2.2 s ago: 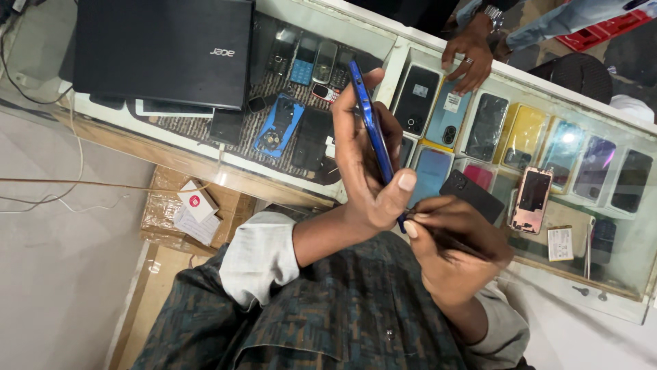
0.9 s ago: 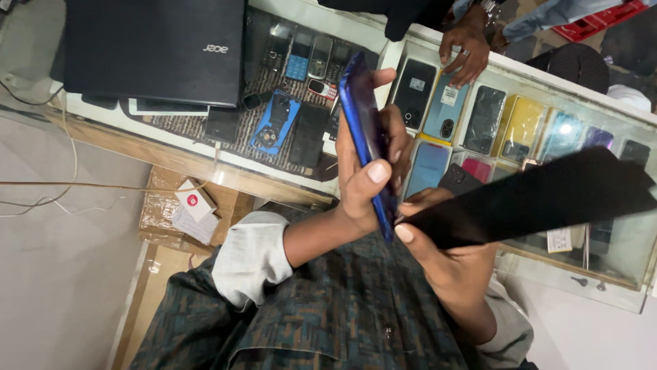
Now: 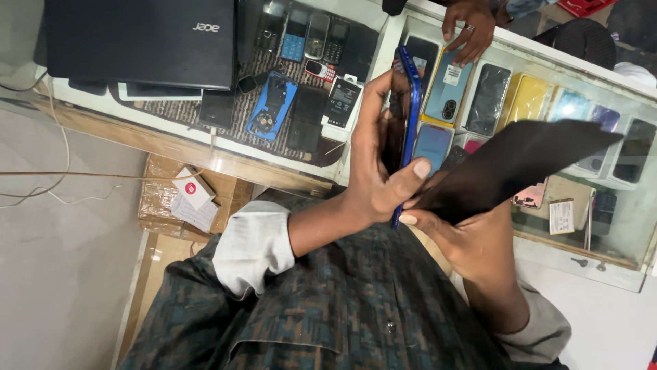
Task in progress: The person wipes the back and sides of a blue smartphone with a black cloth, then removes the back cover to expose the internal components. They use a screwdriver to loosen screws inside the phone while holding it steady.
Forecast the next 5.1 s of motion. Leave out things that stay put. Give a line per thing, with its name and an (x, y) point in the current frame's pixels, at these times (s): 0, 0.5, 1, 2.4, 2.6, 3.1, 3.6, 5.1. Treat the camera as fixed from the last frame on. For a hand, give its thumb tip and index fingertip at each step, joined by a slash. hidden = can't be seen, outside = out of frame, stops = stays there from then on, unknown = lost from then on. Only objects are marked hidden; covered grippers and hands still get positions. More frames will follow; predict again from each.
blue smartphone: (404, 134) (400, 130) (378, 129) (337, 129) (334, 130) (346, 131) (355, 135) (376, 166)
thin black sheet: (513, 168) (513, 181) (527, 191) (377, 128) (400, 83) stops
left hand: (427, 164)/(406, 83) (427, 160)/(389, 76) (412, 146)/(369, 81) (356, 121)/(325, 93) (348, 122)/(318, 94) (360, 121)/(334, 94) (373, 124)/(344, 96) (396, 178)/(376, 131)
right hand: (403, 212)/(415, 207) (402, 200)/(417, 200) (406, 205)/(414, 199) (364, 165)/(370, 167) (380, 160)/(409, 135) (371, 185)/(366, 163) (378, 189)/(375, 170) (406, 154)/(414, 124)

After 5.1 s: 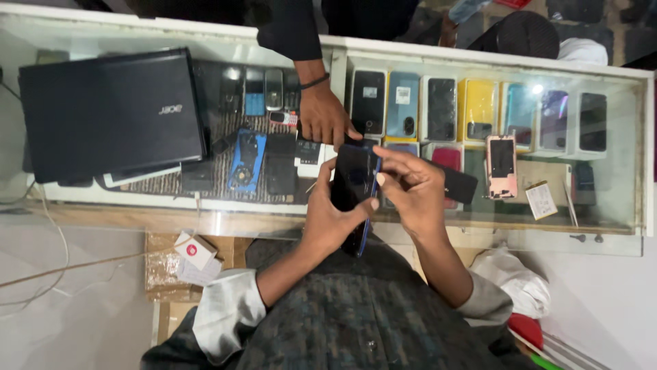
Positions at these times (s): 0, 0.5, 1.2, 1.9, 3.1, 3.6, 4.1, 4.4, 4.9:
blue smartphone: (355, 195) (370, 199) (395, 247) (398, 256) (379, 248) (373, 185) (357, 185) (363, 190) (360, 193)
left hand: (375, 202)/(348, 163) (376, 228)/(366, 172) (391, 277)/(389, 221) (373, 277)/(401, 231) (336, 254)/(384, 210) (355, 199)/(350, 114) (356, 160)/(338, 136) (361, 181)/(357, 166) (367, 196)/(331, 149)
right hand: (380, 177)/(379, 149) (402, 199)/(398, 192) (413, 230)/(393, 212) (414, 228)/(393, 225) (411, 235)/(415, 224) (426, 220)/(419, 196) (376, 207)/(371, 180) (378, 202)/(378, 174) (380, 196)/(382, 140)

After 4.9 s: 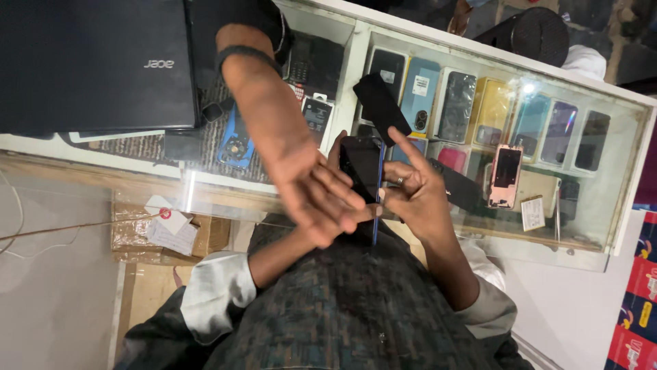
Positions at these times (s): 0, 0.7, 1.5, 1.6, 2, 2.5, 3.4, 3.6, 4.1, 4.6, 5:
blue smartphone: (362, 186) (381, 192) (397, 177) (396, 179) (393, 183) (381, 197) (366, 211) (363, 211) (368, 211) (375, 228) (384, 220)
left hand: (369, 190)/(336, 134) (395, 220)/(366, 133) (391, 216)/(389, 116) (389, 217)/(389, 117) (380, 222)/(392, 123) (365, 237)/(390, 140) (349, 250)/(367, 155) (349, 249)/(355, 150) (352, 249)/(360, 151) (347, 262)/(386, 177) (358, 255)/(392, 167)
right hand: (383, 193)/(395, 134) (415, 159)/(410, 153) (435, 170)/(399, 136) (438, 172)/(400, 139) (429, 181)/(398, 145) (420, 205)/(399, 167) (396, 198)/(377, 175) (393, 196)/(367, 175) (386, 175)/(373, 173) (395, 192)/(386, 194) (399, 180)/(390, 177)

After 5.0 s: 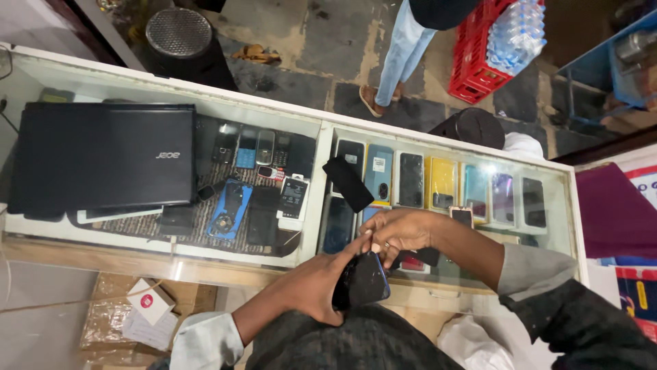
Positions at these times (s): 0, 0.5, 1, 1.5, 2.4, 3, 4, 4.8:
blue smartphone: (361, 282) (400, 293) (391, 241) (389, 212) (397, 213) (396, 212) (404, 206) (407, 216)
left hand: (338, 318)/(362, 230) (372, 325)/(412, 249) (395, 276)/(378, 195) (396, 220)/(353, 178) (419, 240)/(360, 182) (417, 239)/(362, 178) (414, 216)/(400, 177) (412, 232)/(408, 196)
right hand: (373, 244)/(365, 242) (413, 270)/(396, 269) (413, 235)/(406, 229) (425, 256)/(426, 241) (434, 259)/(434, 250) (437, 261)/(434, 248) outside (634, 223)/(555, 137)

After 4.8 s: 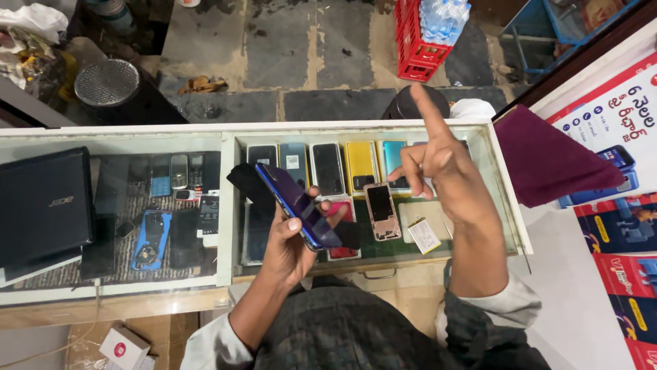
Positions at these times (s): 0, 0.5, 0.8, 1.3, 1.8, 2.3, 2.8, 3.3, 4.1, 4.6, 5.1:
blue smartphone: (298, 207) (285, 209) (293, 210) (317, 212) (344, 215) (327, 218) (297, 214) (276, 224) (282, 223) (290, 225) (272, 229)
left hand: (300, 222)/(301, 187) (290, 222)/(285, 190) (293, 226)/(294, 195) (334, 228)/(302, 182) (365, 235)/(327, 187) (349, 238)/(315, 190) (315, 241)/(291, 179) (273, 262)/(299, 196) (278, 254)/(297, 198) (283, 250)/(303, 218) (255, 224)/(300, 199)
right hand: (451, 161)/(410, 95) (353, 184)/(366, 109) (404, 183)/(483, 93) (361, 248)/(351, 226) (385, 252)/(376, 231) (370, 250)/(359, 235) (340, 255)/(324, 239) (308, 265)/(291, 252) (321, 262)/(321, 240) (331, 268)/(336, 246) (298, 284)/(296, 261)

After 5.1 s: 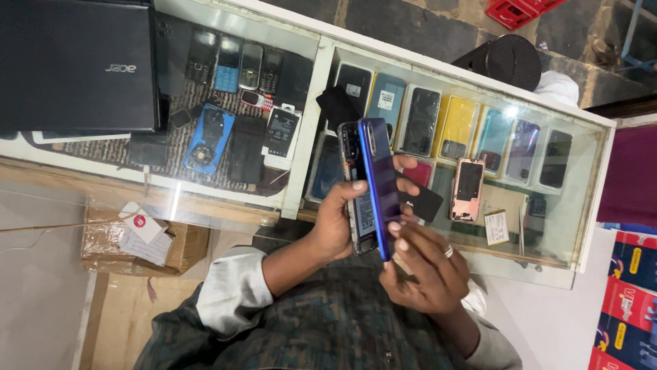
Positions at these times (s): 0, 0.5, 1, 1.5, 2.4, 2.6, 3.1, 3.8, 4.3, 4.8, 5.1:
blue smartphone: (374, 188) (377, 196) (387, 197) (389, 196) (410, 207) (420, 210) (435, 225) (428, 223) stops
left hand: (361, 179)/(407, 161) (344, 171)/(413, 171) (353, 175)/(402, 165) (402, 201)/(378, 171) (419, 213)/(409, 168) (421, 207)/(417, 168) (419, 208)/(432, 173) (450, 246)/(410, 164) (452, 256)/(405, 160) stops
right hand: (387, 253)/(400, 235) (408, 233)/(431, 209) (401, 230)/(411, 198) (404, 228)/(420, 194) (435, 212)/(433, 205) (445, 219)/(446, 210) (478, 226)/(473, 217) (462, 235)/(453, 217) (469, 230)/(456, 214) (472, 212)/(470, 203) (468, 213)/(467, 203)

